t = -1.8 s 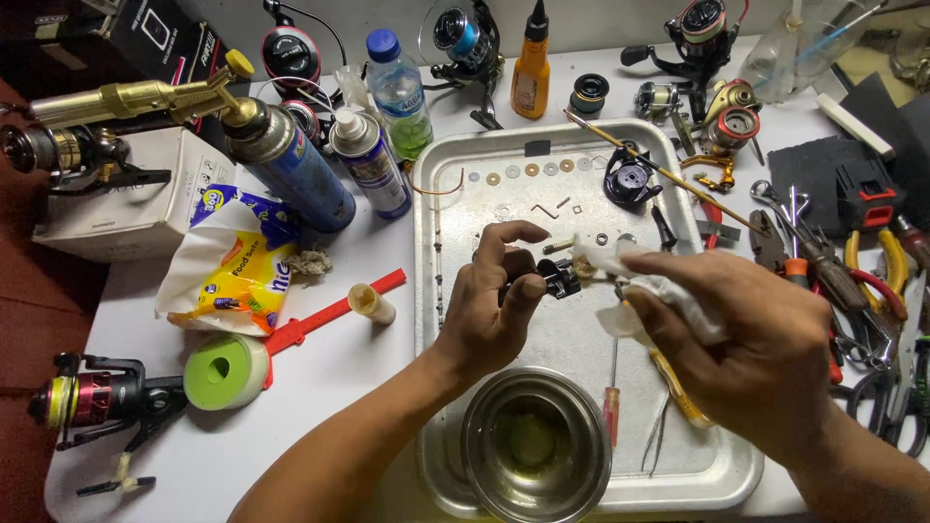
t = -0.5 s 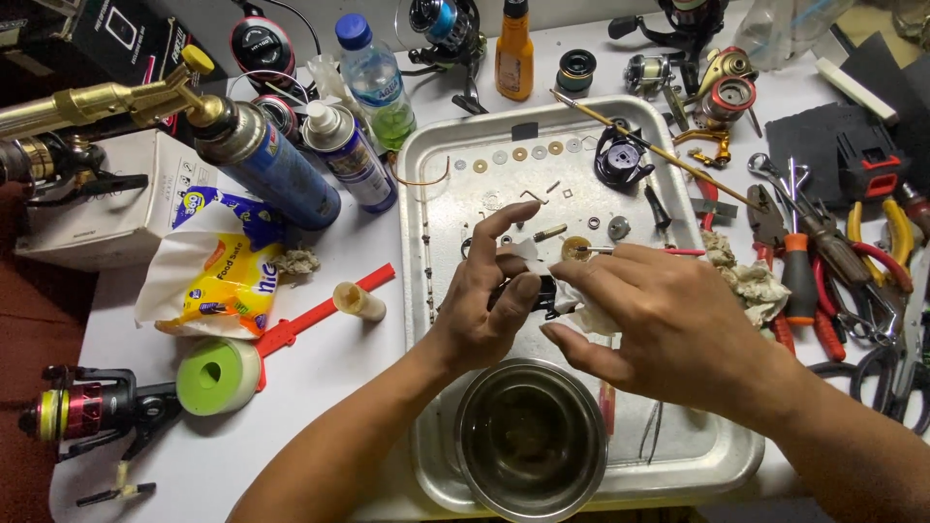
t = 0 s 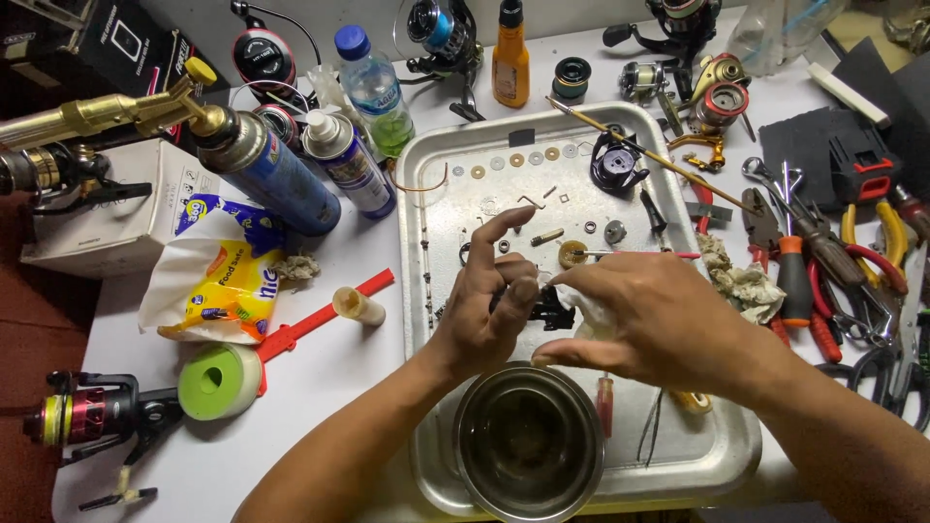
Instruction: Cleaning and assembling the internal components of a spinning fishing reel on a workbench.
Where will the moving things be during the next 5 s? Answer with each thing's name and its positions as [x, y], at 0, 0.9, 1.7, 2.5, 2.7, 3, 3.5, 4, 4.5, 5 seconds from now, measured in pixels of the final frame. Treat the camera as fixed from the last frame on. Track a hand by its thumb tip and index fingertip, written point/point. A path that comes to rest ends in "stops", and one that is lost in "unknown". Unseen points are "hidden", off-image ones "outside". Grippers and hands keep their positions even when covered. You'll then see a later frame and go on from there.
black fishing reel body: [541, 307] [488, 272] [489, 269] [481, 272] [470, 251] [486, 233] [478, 228] [497, 244] [530, 260] [537, 271]
white tissue: [584, 309] [592, 254] [570, 284] [529, 294] [576, 266] [588, 260] [667, 243] [676, 268] [687, 300] [687, 300]
left hand: [536, 284]/[531, 216] [443, 212]/[516, 230] [437, 208]/[517, 252] [427, 214]/[503, 257] [402, 206]/[489, 225] [431, 205]/[488, 191] [424, 200]/[485, 183] [435, 221]/[504, 179] [458, 234]/[557, 212] [488, 246]/[575, 233]
right hand: [548, 363]/[577, 313] [583, 265]/[573, 259] [606, 281]/[574, 251] [546, 296]/[522, 279] [590, 258]/[577, 248] [579, 291]/[631, 293] [671, 264]/[734, 272] [612, 265]/[610, 292] [616, 208]/[629, 267] [621, 221]/[639, 281]

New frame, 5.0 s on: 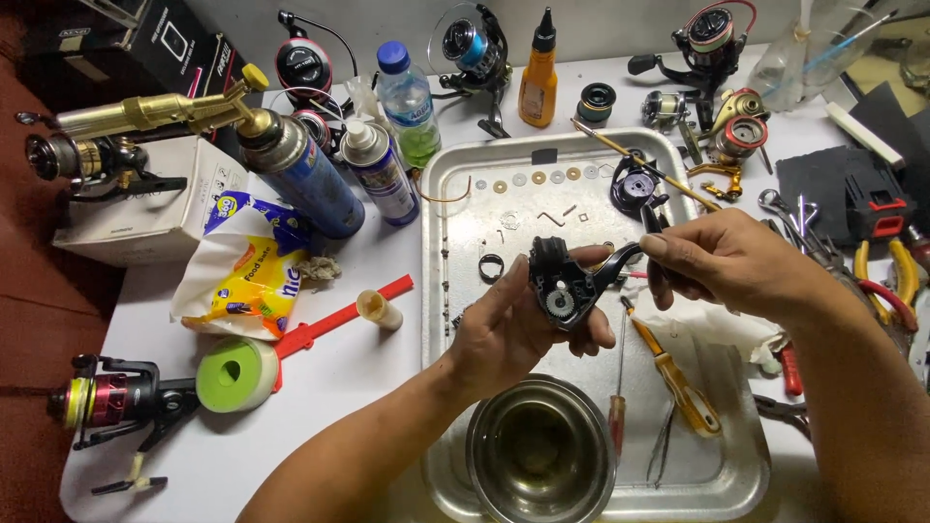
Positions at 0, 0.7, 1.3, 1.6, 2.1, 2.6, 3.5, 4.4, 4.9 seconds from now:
black fishing reel body: [562, 286] [577, 285] [562, 278] [578, 306] [552, 281] [590, 304] [641, 280] [607, 363] [623, 344]
white tissue: [712, 324] [712, 324] [663, 310] [694, 272] [593, 247] [604, 259] [517, 252] [625, 331] [612, 313]
left hand: [521, 259]/[604, 252] [536, 279]/[587, 256] [570, 317]/[572, 256] [591, 348]/[595, 239] [513, 291]/[571, 229] [585, 333]/[616, 268] [523, 255]/[502, 257] [597, 334]/[619, 325] [571, 333]/[609, 310]
right hand: [646, 244]/[659, 303] [676, 241]/[659, 255] [679, 342]/[688, 313] [684, 296]/[686, 279] [594, 230]/[542, 213] [603, 227]/[595, 251] [687, 198]/[634, 227] [709, 317]/[633, 265] [744, 262]/[666, 246]

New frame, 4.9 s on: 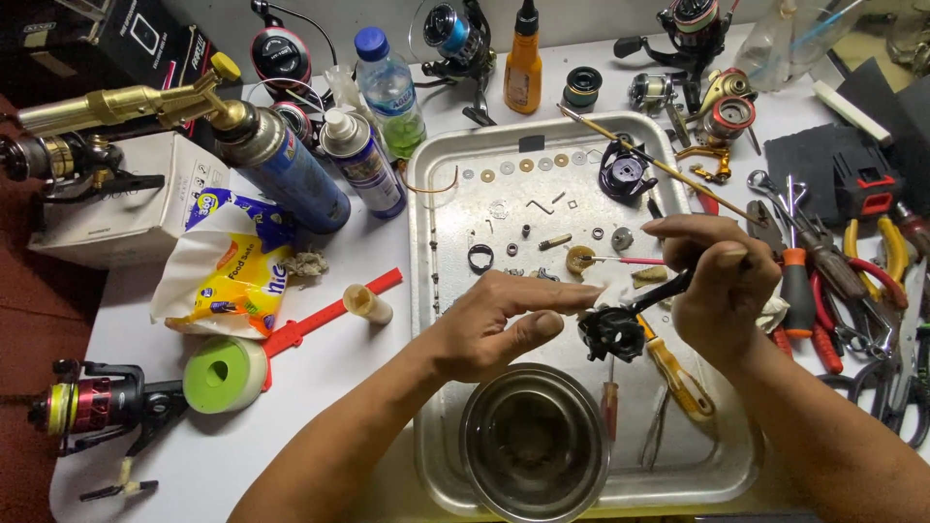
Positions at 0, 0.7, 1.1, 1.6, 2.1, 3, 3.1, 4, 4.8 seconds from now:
black fishing reel body: [612, 331] [619, 320] [604, 323] [595, 301] [615, 276] [614, 267] [605, 276] [634, 257] [644, 261]
white tissue: [599, 299] [596, 302] [594, 303] [613, 277] [601, 262] [597, 249] [601, 250] [600, 256] [606, 249]
left hand: [558, 321]/[596, 297] [509, 312]/[596, 294] [506, 299]/[592, 288] [497, 282]/[594, 269] [492, 293]/[584, 263] [496, 297]/[588, 256] [507, 299]/[596, 256] [489, 288]/[593, 257] [491, 306]/[596, 270]
right hand: [731, 243]/[653, 231] [731, 222]/[650, 221] [711, 225]/[634, 223] [682, 213]/[622, 226] [731, 186]/[656, 200] [731, 186]/[658, 202] [709, 188]/[642, 207] [744, 169]/[671, 189] [741, 165]/[661, 191]

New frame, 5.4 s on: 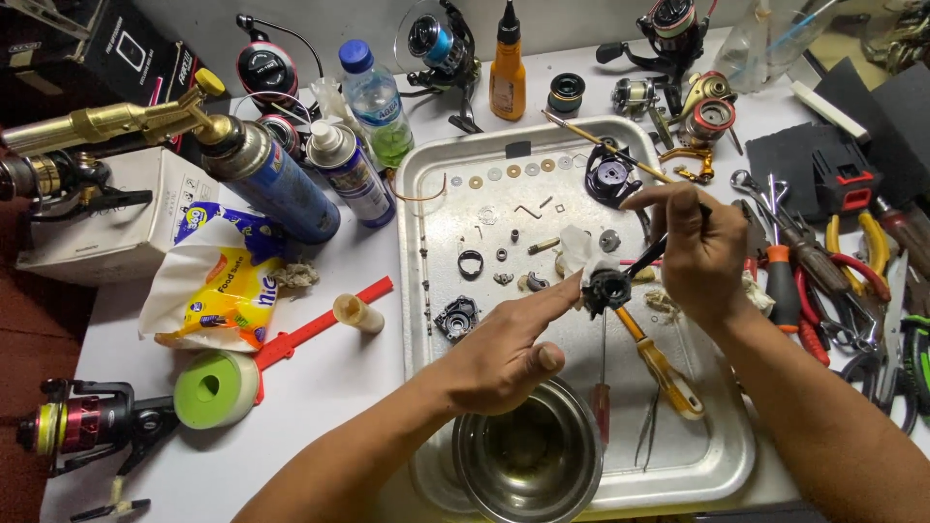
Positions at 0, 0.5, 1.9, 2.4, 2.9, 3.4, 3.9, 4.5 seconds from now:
black fishing reel body: [607, 288] [588, 328] [621, 321] [621, 305] [611, 312] [559, 363] [562, 352] [603, 302]
white tissue: [581, 256] [605, 298] [585, 319] [573, 301] [577, 296] [582, 314] [588, 313] [589, 289]
left hand: [559, 357]/[594, 270] [526, 331]/[608, 279] [558, 334]/[599, 307] [565, 326]/[590, 287] [562, 315]/[586, 292] [569, 320]/[592, 298] [580, 315]/[582, 306] [536, 270]/[586, 275]
right hand: [693, 186]/[629, 207] [664, 229]/[610, 234] [693, 203]/[623, 221] [702, 191]/[629, 209] [678, 204]/[619, 220] [606, 276]/[558, 266] [620, 264]/[568, 244] [703, 215]/[641, 211]

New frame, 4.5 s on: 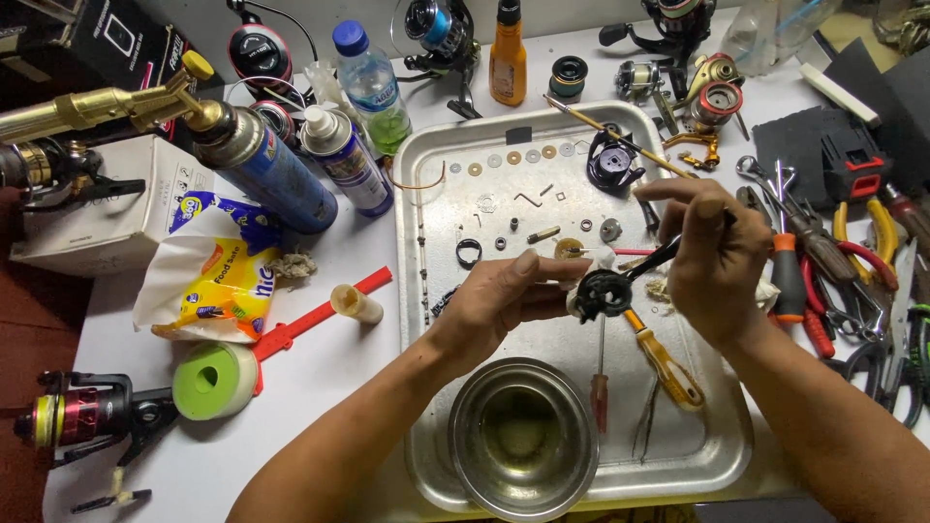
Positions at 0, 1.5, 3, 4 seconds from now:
black fishing reel body: [603, 292] [540, 252] [565, 279] [572, 301]
white tissue: [589, 279] [593, 213] [592, 219] [566, 240]
left hand: [534, 260]/[586, 265] [539, 271]/[544, 223] [581, 317]/[541, 208] [601, 335]/[540, 214]
right hand: [706, 202]/[643, 198] [607, 221]/[597, 214] [596, 238]/[600, 236] [577, 268]/[558, 239]

